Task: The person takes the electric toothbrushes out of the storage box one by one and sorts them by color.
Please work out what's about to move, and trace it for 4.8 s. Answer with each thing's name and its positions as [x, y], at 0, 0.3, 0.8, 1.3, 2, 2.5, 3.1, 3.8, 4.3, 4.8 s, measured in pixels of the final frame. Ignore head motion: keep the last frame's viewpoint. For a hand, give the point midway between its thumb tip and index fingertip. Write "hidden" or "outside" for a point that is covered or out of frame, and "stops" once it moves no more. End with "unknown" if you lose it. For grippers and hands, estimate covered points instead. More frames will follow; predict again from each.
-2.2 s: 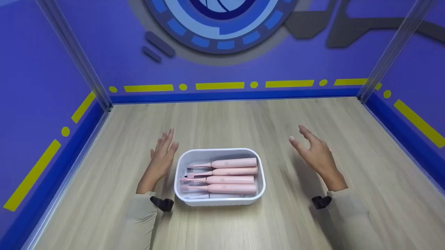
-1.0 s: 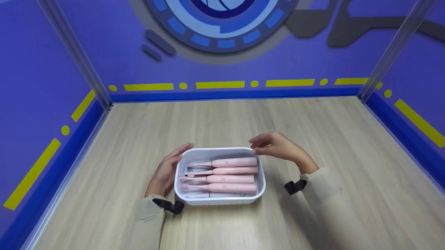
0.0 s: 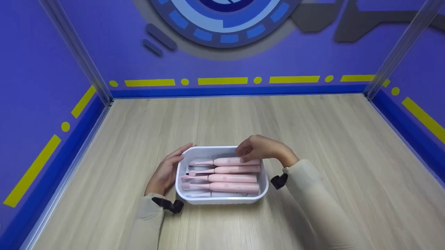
pink electric toothbrush: [225, 162] [225, 162] [225, 161] [225, 162] [225, 162] [225, 162] [225, 157] [231, 129] [246, 113] [257, 113]
right hand: [242, 160] [241, 162] [243, 166] [246, 166] [242, 165] [241, 165] [241, 162] [244, 141] [255, 128] [261, 126]

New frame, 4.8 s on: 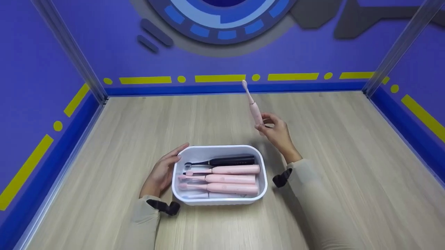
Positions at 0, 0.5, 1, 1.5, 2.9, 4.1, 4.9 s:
right hand: [260, 125] [260, 125] [262, 125] [263, 125] [264, 127] [266, 123] [269, 122]

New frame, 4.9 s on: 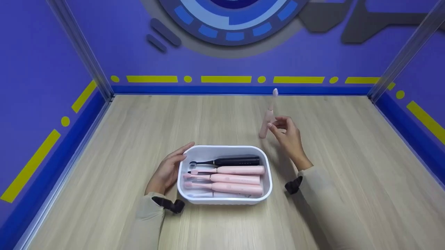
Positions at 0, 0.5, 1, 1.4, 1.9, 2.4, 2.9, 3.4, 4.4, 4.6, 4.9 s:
right hand: [274, 124] [269, 125] [255, 133] [248, 145] [242, 157] [240, 165] [238, 170] [238, 172] [244, 172] stops

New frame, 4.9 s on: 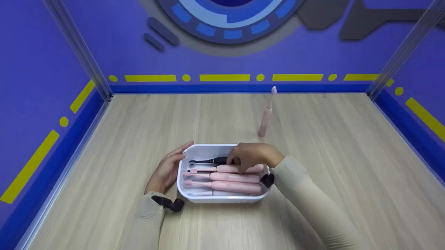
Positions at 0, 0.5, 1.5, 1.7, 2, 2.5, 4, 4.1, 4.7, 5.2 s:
pink electric toothbrush: [227, 169] [228, 166] [231, 150] [233, 147] [237, 141] [245, 130] [274, 116] [275, 115] stops
right hand: [244, 170] [238, 169] [241, 156] [242, 152] [245, 147] [250, 138] [275, 124] [276, 124] [280, 124] [279, 122]

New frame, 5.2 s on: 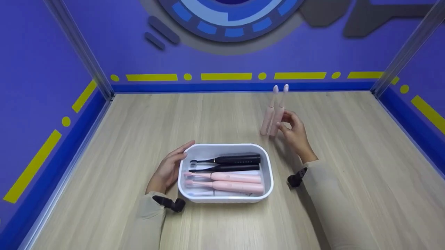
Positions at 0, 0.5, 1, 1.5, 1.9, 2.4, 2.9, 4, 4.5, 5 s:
right hand: [281, 121] [281, 120] [280, 120] [280, 121] [280, 121] [285, 119] [287, 120] [277, 122] [261, 132] [247, 144]

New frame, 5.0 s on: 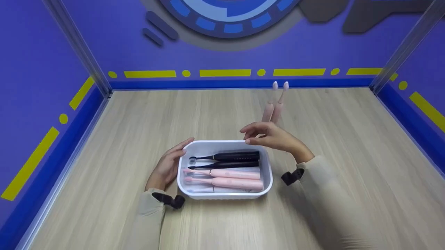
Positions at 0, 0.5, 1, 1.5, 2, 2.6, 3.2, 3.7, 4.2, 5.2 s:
right hand: [246, 140] [238, 153] [233, 163] [232, 168] [231, 171] [232, 176] [232, 177] [230, 177] [231, 177] [233, 170]

